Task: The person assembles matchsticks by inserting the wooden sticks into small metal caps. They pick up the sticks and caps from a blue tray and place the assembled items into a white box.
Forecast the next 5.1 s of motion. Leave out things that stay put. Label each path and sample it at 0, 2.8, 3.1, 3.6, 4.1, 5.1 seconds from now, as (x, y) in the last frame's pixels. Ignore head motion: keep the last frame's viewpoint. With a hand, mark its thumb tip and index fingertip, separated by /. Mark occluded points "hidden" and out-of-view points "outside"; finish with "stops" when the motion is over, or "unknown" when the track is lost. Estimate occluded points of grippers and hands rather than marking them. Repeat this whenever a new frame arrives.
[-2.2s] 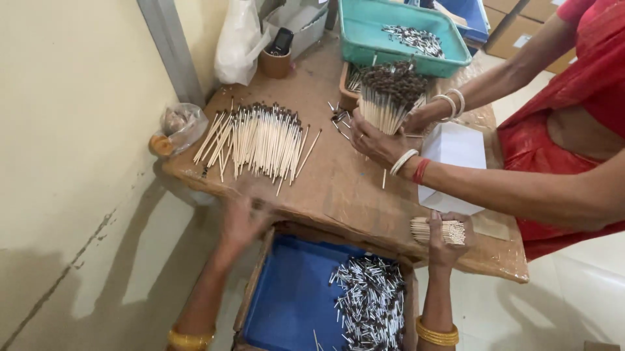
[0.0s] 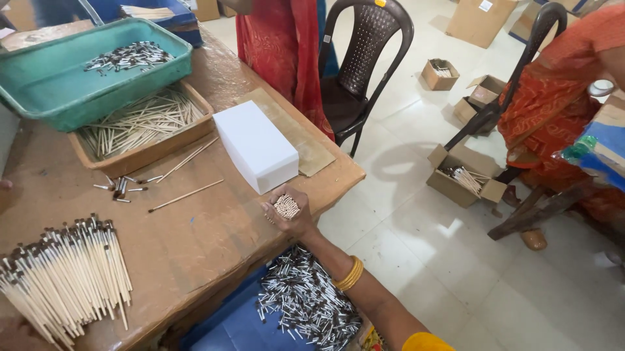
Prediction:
bundle of plain wooden sticks: (286, 207) (285, 204) (268, 209) (242, 221) (249, 212) (253, 216)
left hand: outside/(18, 293) (160, 316)/(139, 291) (216, 299)/(192, 273) (262, 234)/(235, 214) (267, 224)/(245, 209) (267, 223)/(255, 212)
right hand: (264, 204)/(273, 202) (264, 203)/(273, 201) (248, 200)/(256, 197) (218, 229)/(224, 217) (221, 216)/(232, 210) (235, 213)/(238, 191)

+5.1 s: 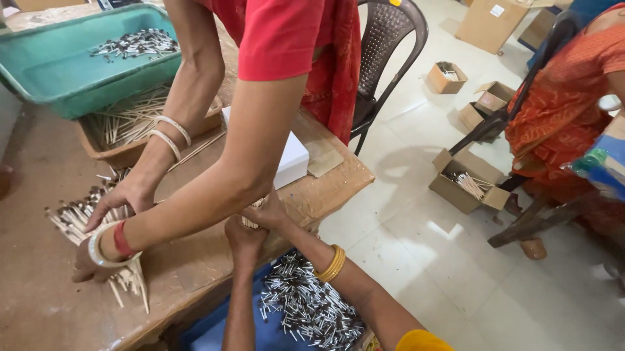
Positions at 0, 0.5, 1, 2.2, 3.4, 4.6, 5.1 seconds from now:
bundle of plain wooden sticks: (254, 210) (251, 207) (248, 206) (302, 189) (308, 185) (316, 186) (318, 186)
wooden stick with dark brush tip: (188, 193) (188, 193) hidden (162, 200) (97, 240) (119, 222) (119, 222)
wooden stick with dark brush tip: hidden hidden hidden (130, 215) (94, 244) (120, 226) (120, 226)
left hand: (267, 218)/(256, 206) (265, 218)/(253, 206) (266, 220)/(253, 208) (207, 195)/(200, 191) (149, 243)/(103, 234) unknown
right hand: (236, 205)/(240, 184) (227, 205)/(239, 200) (226, 213)/(236, 208) (287, 174)/(297, 174) (295, 175)/(305, 172) (296, 181)/(308, 179) (298, 183)/(308, 179)

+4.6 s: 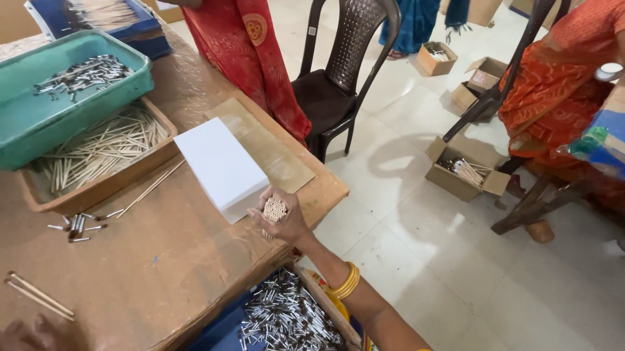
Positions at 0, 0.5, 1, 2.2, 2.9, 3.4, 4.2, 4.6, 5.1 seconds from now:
white cardboard box: (222, 168) (222, 168) (222, 168) (219, 164) (206, 181) (204, 183) (205, 190) stops

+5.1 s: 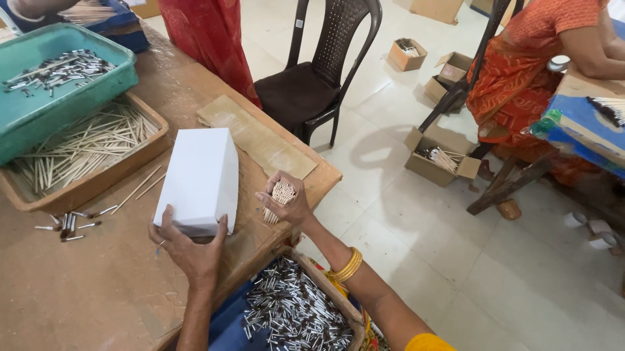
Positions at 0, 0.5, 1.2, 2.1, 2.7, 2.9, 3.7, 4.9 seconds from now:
bundle of plain wooden sticks: (280, 198) (282, 193) (220, 163) (197, 167) (197, 166) (197, 167) (281, 127) (284, 150)
white cardboard box: (199, 180) (196, 175) (92, 197) (83, 211) (86, 207) (86, 206) (182, 177) (194, 186)
left hand: (226, 220)/(167, 206) (221, 222)/(163, 212) (99, 269)/(93, 258) (89, 280)/(96, 260) (94, 277)/(99, 260) (95, 276)/(100, 257) (177, 226)/(130, 224) (307, 212)/(286, 184)
right hand: (258, 194)/(271, 192) (276, 179)/(280, 174) (208, 142)/(219, 139) (174, 159)/(187, 157) (172, 162)/(185, 159) (173, 164)/(186, 160) (280, 97)/(289, 104) (267, 134)/(276, 131)

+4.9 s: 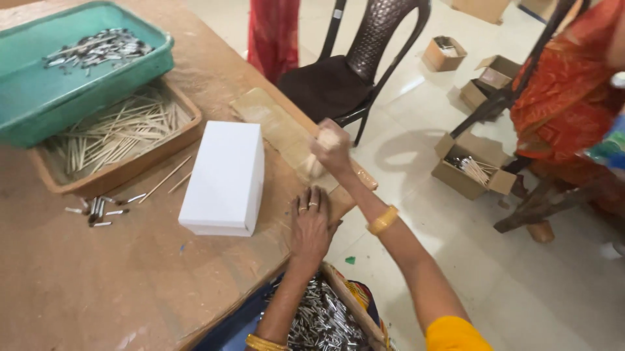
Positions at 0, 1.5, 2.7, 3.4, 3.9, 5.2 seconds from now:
bundle of plain wooden sticks: (322, 151) outside outside outside outside outside
left hand: (339, 220)/(320, 187) outside outside outside outside outside
right hand: (307, 132)/(317, 130) outside (296, 318)/(289, 314) (290, 325)/(290, 316) (307, 349)/(307, 342) (274, 329)/(275, 322)

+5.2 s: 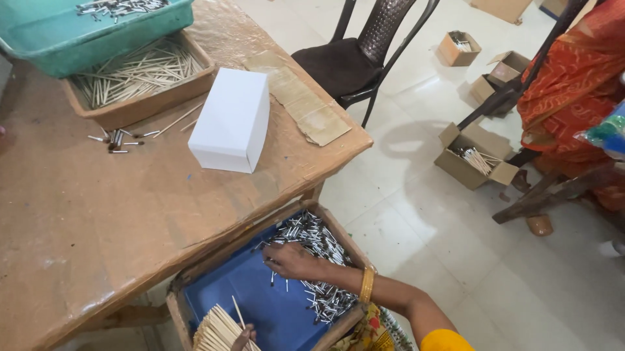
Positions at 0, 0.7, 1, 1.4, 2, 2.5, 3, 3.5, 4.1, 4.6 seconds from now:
bundle of plain wooden sticks: (223, 333) (240, 323) (241, 326) (244, 319) (237, 350) (239, 349) (241, 327) (243, 323) (240, 336) (245, 342)
single wooden stick: (239, 314) (250, 325) (250, 328) (256, 331) (205, 348) stops
single wooden stick: hidden hidden hidden hidden hidden (255, 337) (260, 328) (262, 324) (259, 344) (261, 319)
small metal cap with bristles: hidden (268, 271) (271, 276) (275, 286) (202, 333) stops
small metal cap with bristles: hidden hidden hidden hidden hidden (261, 278) (267, 277) (275, 274) (253, 305) (265, 300)
left hand: (249, 328)/(243, 323) (257, 319)/(262, 319) (259, 322)/(263, 315) (265, 319)/(262, 312) (255, 346)/(250, 345) (258, 345)/(253, 340) (259, 321)/(259, 316) (261, 320)/(262, 311) (256, 334)/(246, 324) (261, 346)/(252, 337)
right hand: (268, 264)/(269, 258) (266, 261)/(266, 264) (264, 267)/(266, 271) (268, 277)/(271, 279) (276, 285)/(270, 283) (261, 281)/(260, 279) (265, 268)/(265, 271) (271, 265)/(272, 268) (262, 273)/(259, 268) (263, 259)/(259, 252)

